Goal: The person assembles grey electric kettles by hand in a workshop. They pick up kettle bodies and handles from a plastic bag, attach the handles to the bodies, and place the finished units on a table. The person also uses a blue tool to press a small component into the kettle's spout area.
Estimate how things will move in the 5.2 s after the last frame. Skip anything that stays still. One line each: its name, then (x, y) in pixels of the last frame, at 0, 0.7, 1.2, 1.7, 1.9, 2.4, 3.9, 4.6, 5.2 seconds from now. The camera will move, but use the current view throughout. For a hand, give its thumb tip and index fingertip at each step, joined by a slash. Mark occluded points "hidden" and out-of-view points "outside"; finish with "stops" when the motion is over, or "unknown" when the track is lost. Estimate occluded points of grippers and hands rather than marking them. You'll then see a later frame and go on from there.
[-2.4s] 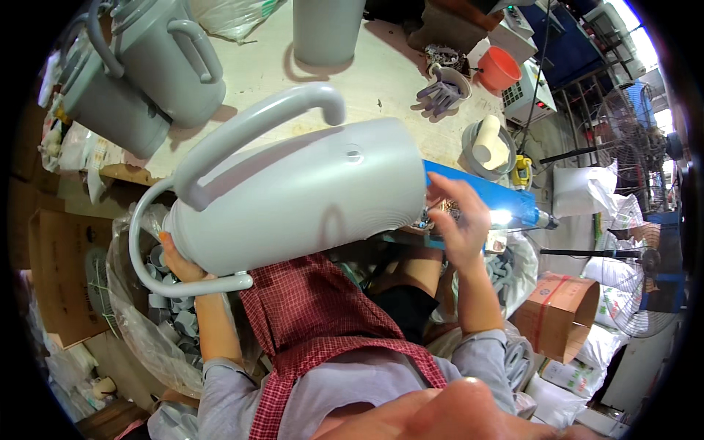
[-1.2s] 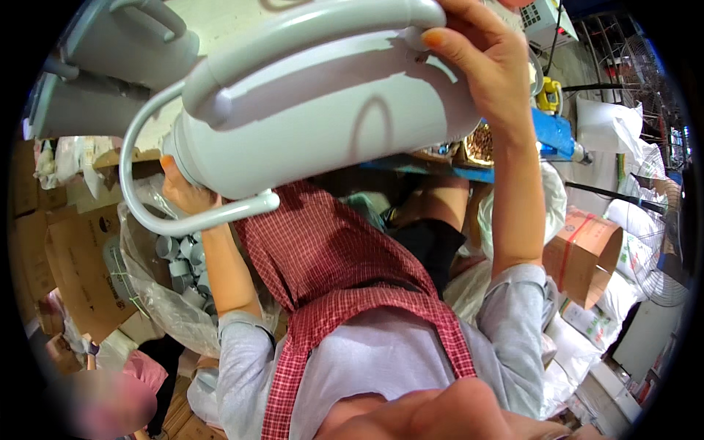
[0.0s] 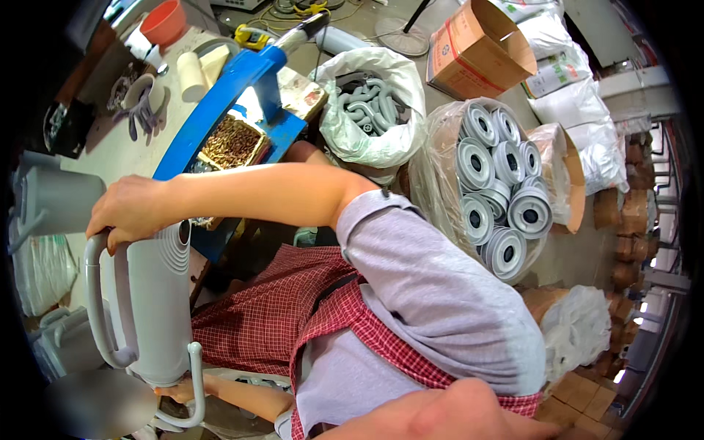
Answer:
grey kettle body: (154, 302) (189, 311) (223, 295) (235, 293) (232, 308) (220, 320) (227, 319) (222, 321) (151, 430)
round grey kettle base: (530, 212) (407, 182) (287, 162) (220, 271) (222, 281) (202, 237) (245, 209) (215, 244) (174, 398)
left hand: (155, 375)/(153, 364) (192, 408)/(184, 390) (211, 401)/(208, 377) (213, 400)/(205, 379) (221, 422)/(213, 401) (218, 426)/(211, 404) (214, 424)/(212, 405) (219, 425)/(213, 410) outside
right hand: (114, 257)/(96, 242) (365, 157)/(363, 117) (336, 172)/(320, 121) (299, 309)/(247, 265) (293, 326)/(238, 275) (283, 272)/(237, 216) (250, 195)/(154, 140) (286, 329)/(215, 278) (149, 405)/(125, 395)

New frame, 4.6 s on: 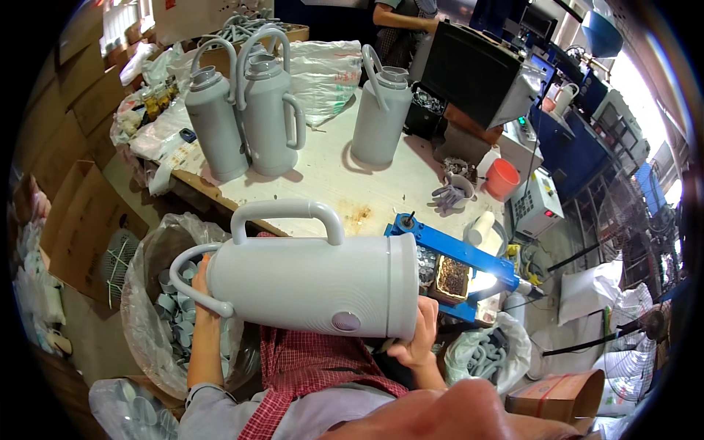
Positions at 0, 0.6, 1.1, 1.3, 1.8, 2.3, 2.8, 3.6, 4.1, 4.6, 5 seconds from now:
grey kettle body: (306, 284) (240, 187) (259, 142) (230, 137) (228, 143) stops
grey kettle body: (381, 119) (381, 119) (381, 119) (381, 119) (381, 119) (351, 130) (331, 310) (340, 313) (318, 306) (306, 306) (304, 306)
round grey kettle base: (404, 286) (295, 240) (262, 204) (243, 197) stops
left hand: (202, 258)/(217, 257) (189, 147)/(177, 158) (190, 136)/(189, 133) (202, 150)/(207, 148) (213, 200)/(202, 191) (253, 209)/(249, 201) (311, 208)/(342, 220) (331, 252)/(351, 239) (286, 245)/(296, 229) (259, 250)/(271, 237) (259, 250)/(269, 237)
right hand: (393, 350)/(412, 295) (293, 209)/(298, 183) (285, 146)/(293, 146) (262, 141)/(270, 140) (324, 79)/(337, 69) (372, 66)/(376, 69) (352, 202)/(346, 200) (409, 276)/(416, 254) (458, 255)/(461, 249) (455, 278)/(457, 270) (435, 242)/(434, 243)

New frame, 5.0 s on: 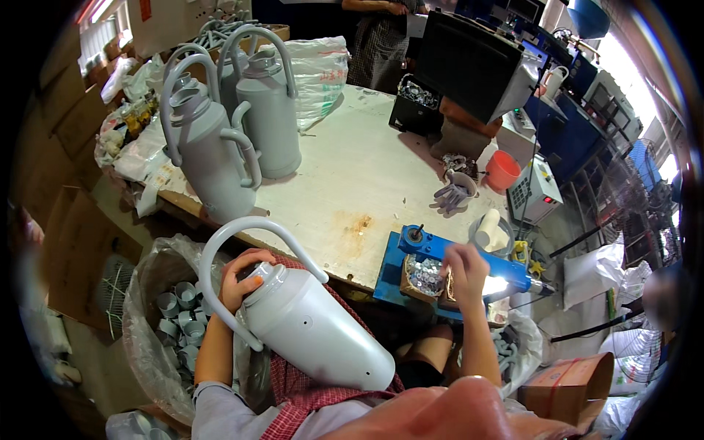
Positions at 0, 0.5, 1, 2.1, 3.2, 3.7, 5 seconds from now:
grey kettle body: (313, 330) (312, 330) (314, 335) (304, 329) (432, 247) (440, 249) (394, 226)
left hand: (259, 282)/(269, 264) (251, 285)/(261, 268) (246, 285)/(257, 267) (205, 272)/(221, 284) (357, 243)/(355, 229) (376, 250)/(374, 239) (326, 199)/(335, 197)
right hand: (448, 253)/(446, 253) (425, 222)/(427, 224) (426, 224)/(426, 222) (444, 260)/(443, 253) (487, 296)/(490, 289) (494, 297)/(497, 288) (500, 439)/(510, 439)

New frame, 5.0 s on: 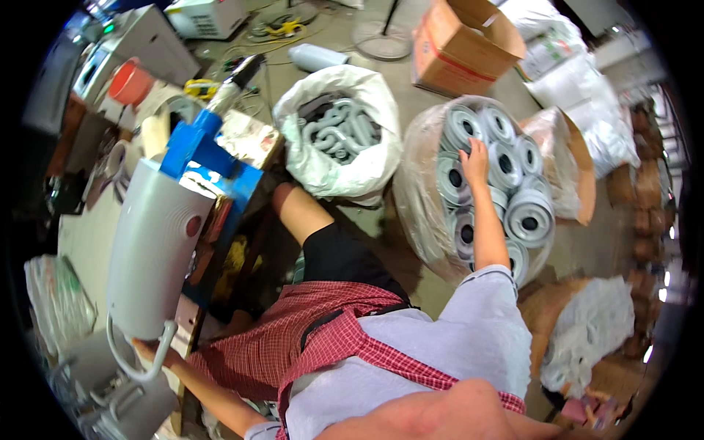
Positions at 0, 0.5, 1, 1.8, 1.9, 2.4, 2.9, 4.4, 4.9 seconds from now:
grey kettle body: (154, 251) (163, 240) (172, 223) (140, 276) (140, 274) (139, 281) (139, 284) (163, 322) (192, 369)
grey side handle: hidden hidden (277, 142) (103, 253) (101, 253) (105, 285) (107, 287) (115, 323) (150, 381)
left hand: (132, 339)/(132, 320) (136, 336)/(136, 317) (152, 321)/(151, 312) (149, 311)/(152, 303) (149, 310)/(152, 301) (148, 312)/(150, 302) (150, 312)/(149, 304) (177, 415)/(171, 396) (223, 429)/(220, 409)
right hand: (464, 152)/(473, 141) (368, 144)/(371, 135) (270, 155)/(264, 128) (102, 256)/(84, 235) (102, 258)/(91, 241) (114, 284)/(99, 288) (115, 286)/(102, 290) (210, 216)/(200, 218) (219, 161)/(206, 159)

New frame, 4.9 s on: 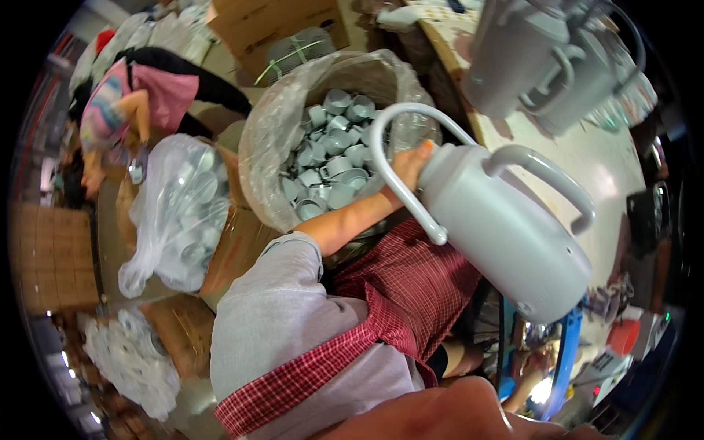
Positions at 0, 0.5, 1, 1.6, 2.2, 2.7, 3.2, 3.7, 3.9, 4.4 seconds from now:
grey kettle body: (506, 231) (500, 208) (510, 243) (529, 229) (518, 221) (500, 197) (516, 225) (501, 189) (508, 196) (513, 201)
grey side handle: (547, 170) (535, 129) (558, 182) (561, 142) (547, 133) (506, 80) (545, 132) (504, 79) (516, 90) (526, 98)
left hand: (426, 140)/(438, 158) (404, 135)/(426, 151) (427, 153)/(446, 172) (428, 142)/(449, 156) (414, 132)/(437, 146) (405, 128)/(434, 136) (419, 137)/(438, 149) (413, 129)/(432, 128) (425, 131)/(441, 132) (430, 128)/(449, 132)
right hand: (535, 351)/(544, 345) (543, 293)/(550, 286) (561, 297)/(568, 289) (600, 304)/(601, 300) (593, 312)/(593, 310) (594, 294)/(592, 292) (576, 332)/(590, 328) (536, 304)/(541, 302) (535, 304)/(537, 305) (534, 333)/(537, 329)

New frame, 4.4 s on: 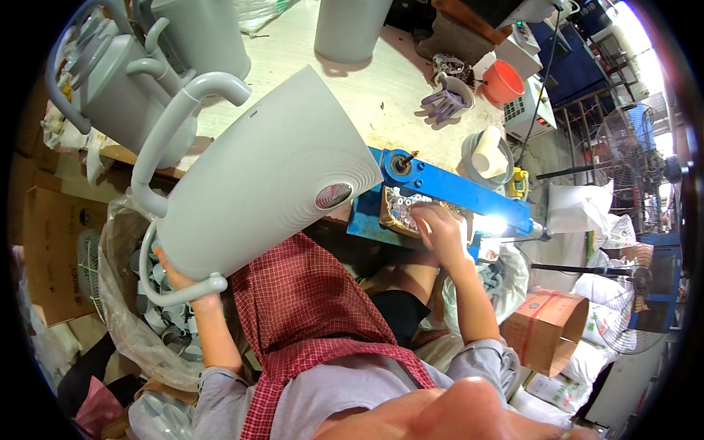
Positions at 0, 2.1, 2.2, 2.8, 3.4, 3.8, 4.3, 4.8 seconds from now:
grey kettle body: (264, 181) (327, 179) (326, 180) (322, 184) (281, 136) (265, 206) (332, 259) (388, 271)
grey side handle: (171, 121) (340, 113) (339, 114) (322, 113) (264, 47) (198, 123) (271, 167) (381, 187)
round grey kettle base: hidden hidden hidden hidden outside (461, 438) (481, 434) (533, 380)
left hand: (156, 253)/(169, 228) (180, 163)/(202, 162) (180, 163)/(202, 161) (176, 160)/(192, 157) (194, 147)/(206, 138) (249, 187)/(260, 174) (274, 207)/(288, 196) (269, 223)/(290, 212)
right hand: (417, 217)/(415, 213) (421, 152)/(419, 118) (420, 152)/(417, 119) (405, 160)/(410, 128) (470, 221)/(497, 199) (445, 419)/(465, 428) (459, 425)/(476, 417) (470, 369)/(506, 342)

